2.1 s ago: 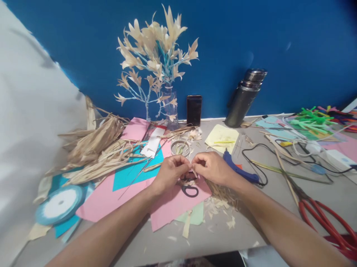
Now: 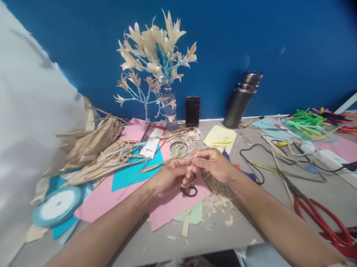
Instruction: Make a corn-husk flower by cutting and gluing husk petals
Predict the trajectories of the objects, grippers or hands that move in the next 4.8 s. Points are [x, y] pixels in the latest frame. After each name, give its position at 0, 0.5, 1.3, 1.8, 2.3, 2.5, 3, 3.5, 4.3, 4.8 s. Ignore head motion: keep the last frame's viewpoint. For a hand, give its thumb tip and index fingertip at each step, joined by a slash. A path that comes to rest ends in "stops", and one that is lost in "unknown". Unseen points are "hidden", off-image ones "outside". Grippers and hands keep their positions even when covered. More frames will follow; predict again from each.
left hand: [196, 168]/[195, 173] [196, 169]/[195, 174] [190, 161]/[186, 165] [193, 163]/[188, 167] [186, 160]/[184, 164] [185, 161]/[187, 165] [186, 160]/[190, 160] [188, 164]/[189, 168] [188, 165]/[188, 169] [192, 163]/[188, 167]
right hand: [192, 161]/[189, 164] [189, 160]/[196, 165] [196, 150]/[191, 148] [195, 152]/[194, 153] [191, 162]/[191, 161] [190, 164]/[189, 162] [191, 162]/[192, 162] [191, 161]/[192, 160] [192, 164]/[190, 161] [194, 162]/[191, 162]

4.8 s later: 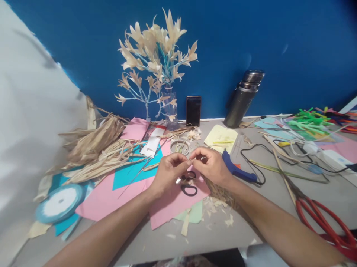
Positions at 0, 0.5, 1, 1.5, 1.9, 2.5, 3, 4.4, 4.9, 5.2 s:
right hand: [195, 162]/[191, 161] [193, 162]/[191, 161] [194, 165]/[187, 160] [191, 160]/[187, 160] [192, 159]/[191, 160] [194, 156]/[195, 159] [195, 154]/[196, 159] [193, 159]/[194, 162] [195, 155]/[196, 160] [196, 153]/[197, 158]

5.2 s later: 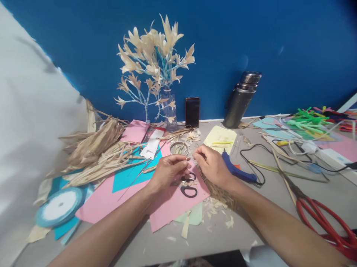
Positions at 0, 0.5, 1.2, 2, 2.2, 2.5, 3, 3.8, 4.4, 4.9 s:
right hand: [196, 154]/[196, 159] [191, 161]/[191, 166] [192, 161]/[186, 163] [192, 164]/[193, 166] [192, 159]/[192, 162] [189, 160]/[188, 163] [187, 162]/[187, 163] [189, 164]/[189, 169] stops

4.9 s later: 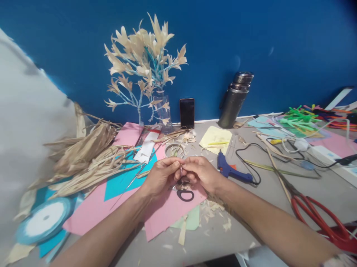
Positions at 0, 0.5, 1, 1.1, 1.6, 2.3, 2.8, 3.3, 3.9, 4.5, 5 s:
left hand: [182, 163]/[184, 163] [182, 163]/[181, 165] [178, 162]/[174, 174] [178, 161]/[173, 175] [177, 158]/[173, 177] [181, 163]/[179, 169] [173, 155]/[178, 174] [182, 161]/[180, 180] [180, 162]/[175, 176] [180, 163]/[178, 172] [183, 165]/[181, 170]
right hand: [182, 167]/[184, 173] [180, 166]/[184, 173] [179, 167]/[184, 171] [179, 167]/[184, 173] [180, 167]/[184, 170] [186, 166]/[186, 169] [183, 164]/[186, 168] [182, 173]/[185, 177] [183, 172]/[185, 176] [185, 166]/[183, 169] [186, 168]/[182, 164]

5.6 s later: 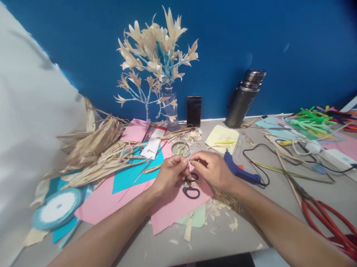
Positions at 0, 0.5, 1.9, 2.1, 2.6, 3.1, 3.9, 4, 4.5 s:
small corn-husk piece: [189, 162] [190, 158] [192, 161] [191, 162] [187, 162] [178, 153] [165, 146] [166, 146] hidden
left hand: [191, 159]/[187, 169] [191, 159]/[189, 167] [190, 161]/[191, 163] [193, 164]/[190, 165] [189, 158]/[184, 161] [180, 152]/[177, 156] [169, 144]/[165, 149] [170, 146]/[167, 150] [171, 155]/[174, 159]
right hand: [193, 163]/[190, 166] [191, 161]/[191, 160] [193, 158]/[194, 162] [190, 161]/[192, 163] [191, 165]/[190, 167] [210, 180]/[211, 184] [181, 193]/[185, 193] [178, 187]/[182, 187] [177, 185]/[180, 186]

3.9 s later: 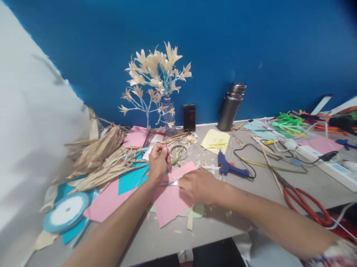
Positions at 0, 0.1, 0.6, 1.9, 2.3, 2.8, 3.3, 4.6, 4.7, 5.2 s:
small corn-husk piece: [166, 148] [167, 149] hidden hidden hidden hidden hidden [184, 163] stops
white tape roll: [179, 153] [179, 153] [179, 153] [176, 155] [167, 142] [161, 136] [174, 148] [166, 150] stops
husk-wrapped flower stem: [157, 168] [157, 168] [157, 168] hidden [167, 149] [162, 151] [164, 155] [156, 165] stops
left hand: [170, 146]/[166, 152] [171, 149]/[168, 152] [171, 157]/[174, 161] [172, 158]/[173, 161] [163, 149]/[165, 151] [157, 144]/[156, 145] [171, 147]/[167, 151] [182, 156]/[181, 160] stops
right hand: [182, 189]/[185, 190] [179, 184]/[182, 185] [178, 183]/[180, 184] [192, 159]/[187, 160] [191, 163]/[186, 164] [190, 163]/[186, 165] [188, 161]/[188, 146] [182, 166]/[186, 166] [182, 167]/[185, 167] [183, 167]/[184, 168]

